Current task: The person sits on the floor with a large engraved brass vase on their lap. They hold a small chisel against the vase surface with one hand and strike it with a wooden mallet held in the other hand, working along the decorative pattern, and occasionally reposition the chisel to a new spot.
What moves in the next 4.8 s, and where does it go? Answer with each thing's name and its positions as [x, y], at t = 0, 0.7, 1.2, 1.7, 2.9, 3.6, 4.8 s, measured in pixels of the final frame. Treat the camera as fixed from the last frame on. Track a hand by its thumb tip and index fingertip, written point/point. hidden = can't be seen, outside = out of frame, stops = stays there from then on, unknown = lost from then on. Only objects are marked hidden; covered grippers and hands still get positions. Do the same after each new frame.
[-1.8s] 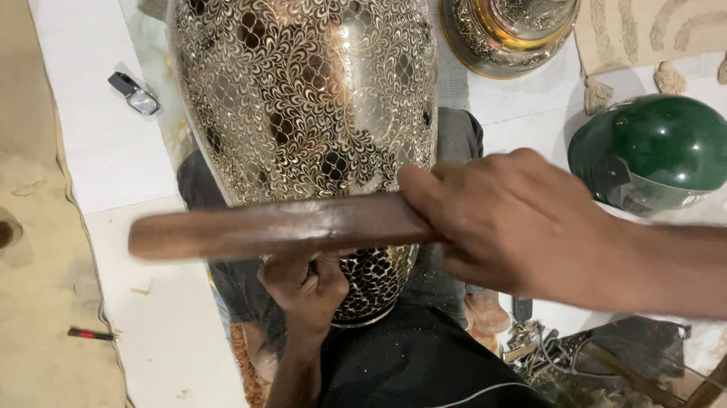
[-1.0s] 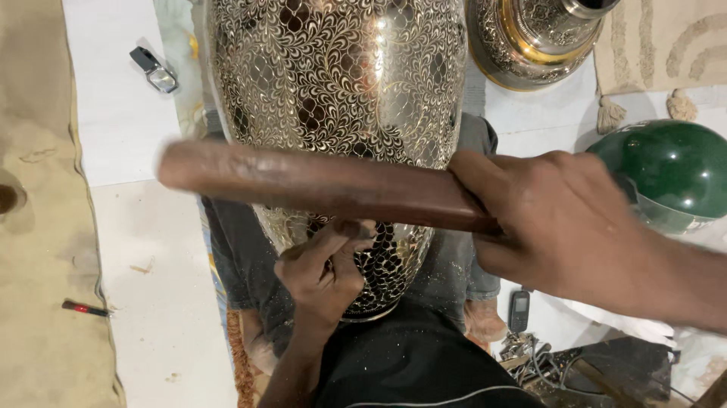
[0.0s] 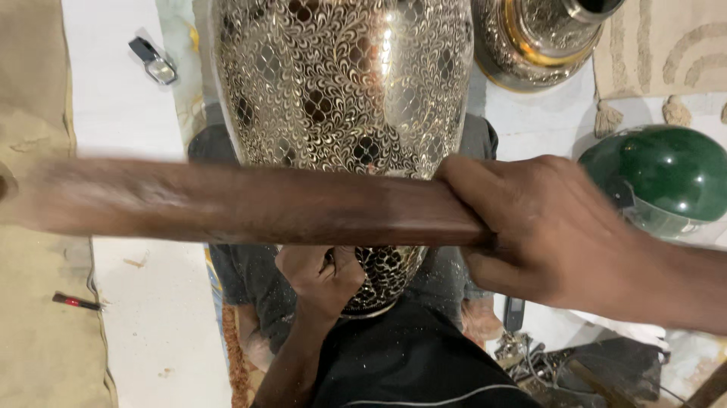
wooden mallet stick: [273, 206] [279, 117] [353, 196] [372, 194] [401, 180] [423, 172] [468, 156]
small dark chisel: hidden [364, 218] [369, 226] hidden [388, 220] [399, 214] [425, 207]
left hand: [340, 228]/[346, 221] [348, 221]/[359, 203] [351, 222]/[369, 211] [353, 217]/[375, 211] [357, 234]/[389, 200] [386, 243]/[405, 197] [380, 212]/[437, 194]
right hand: [480, 243]/[467, 210] [485, 230]/[476, 201] [514, 214]/[498, 198] [523, 235]/[510, 187] [506, 234]/[499, 202] [511, 229]/[510, 204] [520, 227]/[528, 216]

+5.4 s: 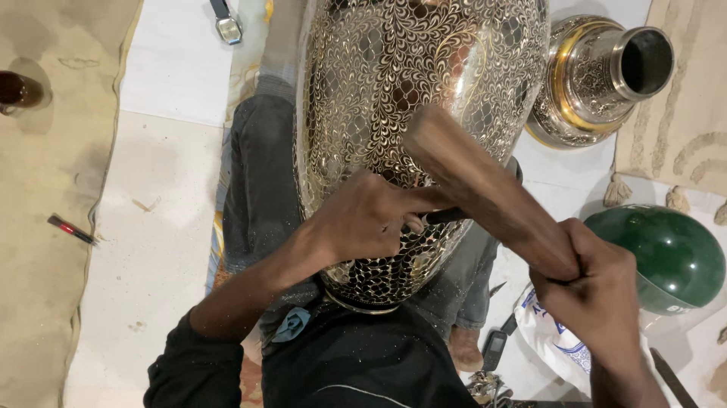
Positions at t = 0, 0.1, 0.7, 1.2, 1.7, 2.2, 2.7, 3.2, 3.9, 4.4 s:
wooden mallet stick: [494, 195] [601, 159] [577, 186] [557, 203] [519, 183] [511, 182] [639, 184] [534, 195] [536, 225] [567, 228]
small dark chisel: [441, 216] [449, 216] [453, 215] [454, 213] [456, 212] [456, 217] [457, 215] [458, 219] [460, 223] [460, 227]
left hand: [401, 214]/[456, 209] [401, 218]/[453, 213] [403, 219]/[462, 205] [400, 221]/[469, 205] [406, 209]/[472, 210] [413, 205]/[471, 211] [401, 254]/[474, 202] [397, 254]/[479, 211] [392, 246]/[484, 215] [393, 243]/[483, 223]
right hand: [542, 272]/[545, 256] [532, 252]/[547, 255] [526, 254]/[560, 267] [519, 256]/[538, 265] [520, 253]/[532, 244] [510, 249]/[527, 246] [525, 241]/[537, 251] [516, 249]/[529, 245] [505, 271]/[515, 269] [508, 265]/[533, 287]

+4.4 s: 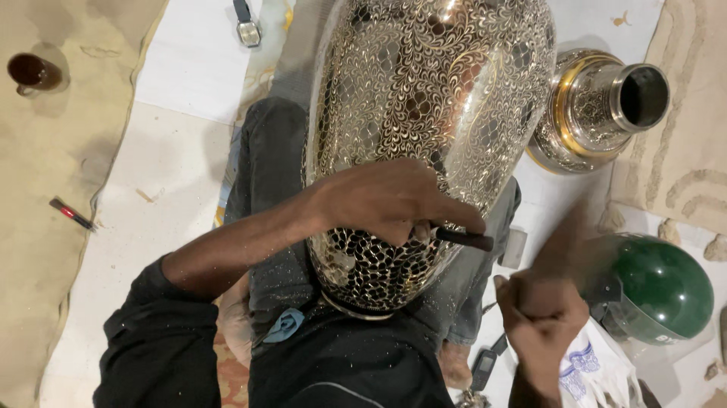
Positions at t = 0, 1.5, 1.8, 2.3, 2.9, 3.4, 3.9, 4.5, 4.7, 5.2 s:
wooden mallet stick: [562, 249] [513, 244] [617, 290] [512, 256] [614, 293] [508, 244] [533, 250] [601, 273] [534, 252] [609, 305]
small dark chisel: [459, 238] [459, 238] [460, 236] [461, 236] [460, 239] [457, 238] [472, 223] [464, 239] stops
left hand: [394, 247]/[481, 237] [429, 221]/[485, 236] [430, 219]/[480, 232] [436, 220]/[486, 233] [437, 215]/[484, 235] [434, 221]/[482, 234] [434, 230]/[490, 214] [439, 224]/[481, 236] [432, 223]/[479, 241] [430, 220]/[479, 237]
right hand: [502, 282]/[526, 305] [489, 298]/[499, 289] [491, 288]/[503, 294] [482, 293]/[492, 286] [486, 287]/[496, 296] [474, 292]/[485, 288] [451, 297]/[465, 293] [475, 289]/[489, 287] [480, 283]/[494, 286] [483, 287]/[498, 292]

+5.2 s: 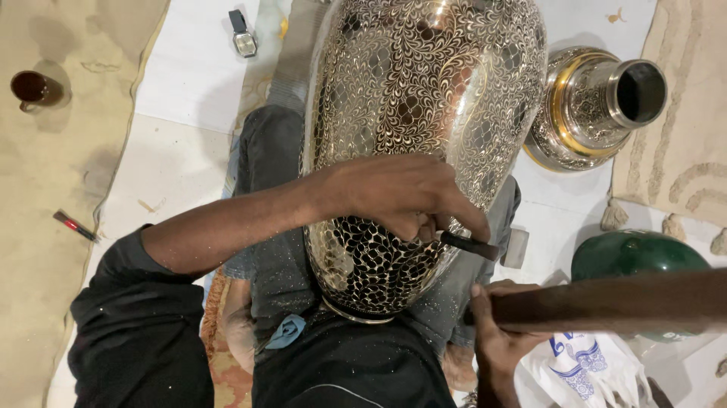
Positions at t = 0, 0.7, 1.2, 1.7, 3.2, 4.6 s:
wooden mallet stick: [613, 304] [608, 317] [596, 288] [528, 254] [596, 330] [481, 243]
small dark chisel: [466, 244] [466, 246] [466, 245] [465, 246] [454, 249] [438, 228]
left hand: [429, 223]/[479, 238] [431, 227]/[479, 245] [430, 222]/[480, 239] [436, 227]/[483, 243] [421, 232]/[470, 245] [379, 222]/[442, 217]
right hand: [486, 288]/[501, 293] [481, 294]/[490, 298] [471, 298]/[481, 298] [466, 299]/[478, 295] [477, 295]/[500, 296] [422, 285]/[438, 281]

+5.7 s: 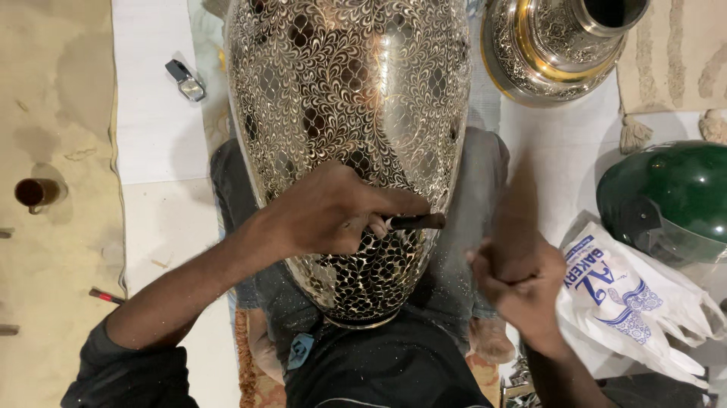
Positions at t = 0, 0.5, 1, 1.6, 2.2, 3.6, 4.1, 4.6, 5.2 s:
wooden mallet stick: [517, 215] [455, 195] [452, 156] [376, 184] [426, 139] [555, 113] [447, 178] [487, 157] [572, 119]
small dark chisel: [412, 222] [402, 203] [386, 210] [378, 222] [391, 211] [417, 206] [413, 209] [421, 205] [422, 205]
left hand: [368, 214]/[428, 208] [353, 235]/[402, 183] [344, 217]/[385, 201] [355, 210]/[389, 202] [348, 225]/[390, 199] [370, 217]/[418, 190] [371, 225]/[422, 193] [374, 219]/[423, 189] [372, 223]/[427, 191]
right hand: [480, 260]/[500, 277] [428, 265]/[441, 245] [467, 247]/[484, 226] [488, 250]/[490, 216] [493, 236]/[505, 212] [497, 230]/[509, 224] [505, 240]/[505, 220] [495, 232]/[498, 216] [495, 226]/[508, 217]

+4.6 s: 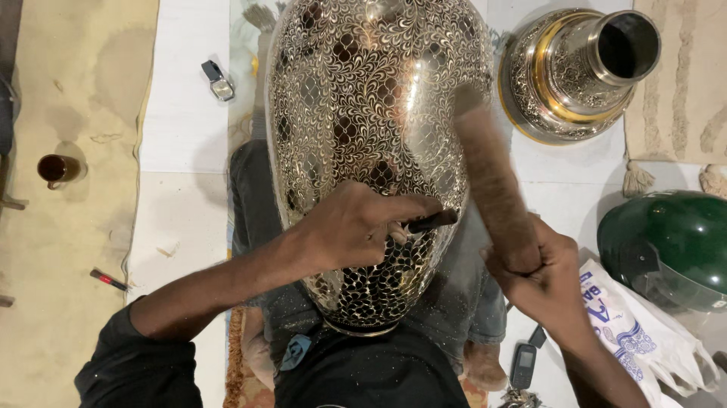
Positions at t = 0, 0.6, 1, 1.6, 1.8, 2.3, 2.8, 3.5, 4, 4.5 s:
wooden mallet stick: [496, 184] [580, 156] [580, 153] [495, 188] [487, 189] [510, 183] [534, 177] [556, 172] [577, 167] [476, 198]
right hand: [497, 257]/[502, 241] [498, 251]/[511, 244] [499, 246]/[512, 239] [497, 258]/[504, 247] [500, 249]/[511, 241] [505, 243]/[524, 242] [494, 251]/[509, 247] [499, 248]/[524, 268] [492, 242]/[529, 261] [507, 266]/[517, 252]

